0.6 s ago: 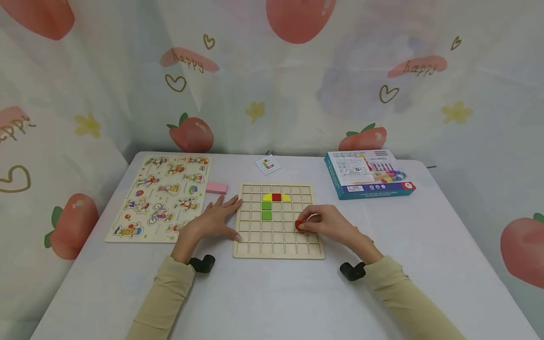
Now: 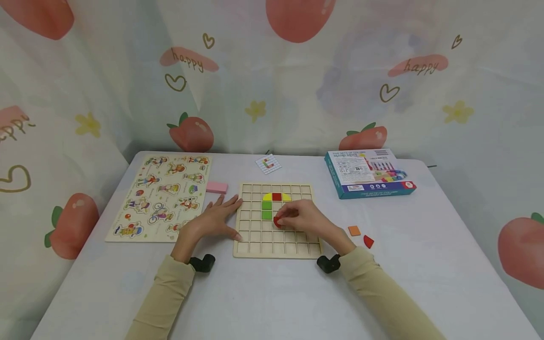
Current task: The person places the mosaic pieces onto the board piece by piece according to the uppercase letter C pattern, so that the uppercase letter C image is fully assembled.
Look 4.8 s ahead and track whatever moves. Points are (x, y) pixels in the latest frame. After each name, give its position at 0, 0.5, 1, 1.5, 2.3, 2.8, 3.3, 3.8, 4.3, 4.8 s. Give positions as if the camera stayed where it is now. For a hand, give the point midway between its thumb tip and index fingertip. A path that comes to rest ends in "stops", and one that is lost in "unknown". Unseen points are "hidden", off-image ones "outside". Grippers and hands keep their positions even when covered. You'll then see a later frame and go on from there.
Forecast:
red quarter-circle mosaic piece: (278, 221) (267, 223) stops
orange square mosaic piece: (354, 230) (354, 230) (354, 230) (354, 230) hidden hidden (354, 230) (353, 230) (350, 228) (338, 224)
right hand: (287, 219) (277, 221) (276, 223) (282, 222) (323, 226) (345, 226) (361, 226) (364, 230) (360, 226) (348, 221)

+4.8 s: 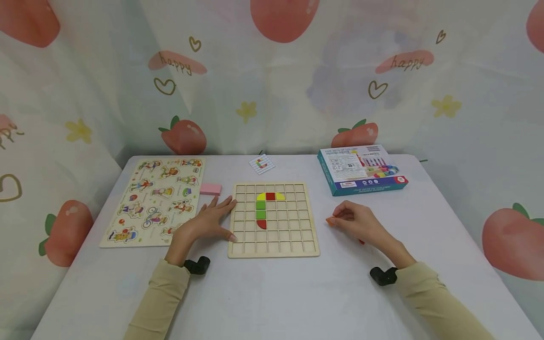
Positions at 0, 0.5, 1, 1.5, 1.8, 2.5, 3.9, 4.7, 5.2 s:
orange square mosaic piece: (332, 221) (310, 217) (290, 217) (275, 221) (273, 223) stops
right hand: (341, 218) (320, 214) (300, 216) (287, 222) (283, 224) (288, 222) (347, 229) (369, 236) (363, 236)

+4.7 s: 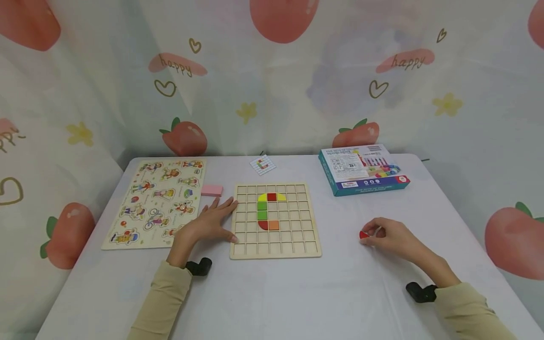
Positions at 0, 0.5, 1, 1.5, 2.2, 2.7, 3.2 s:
red quarter-circle mosaic piece: (363, 235) (359, 235) (342, 228) (323, 225) (298, 221) (286, 224) (283, 224)
right hand: (371, 236) (365, 236) (350, 228) (332, 224) (306, 219) (294, 222) (292, 222)

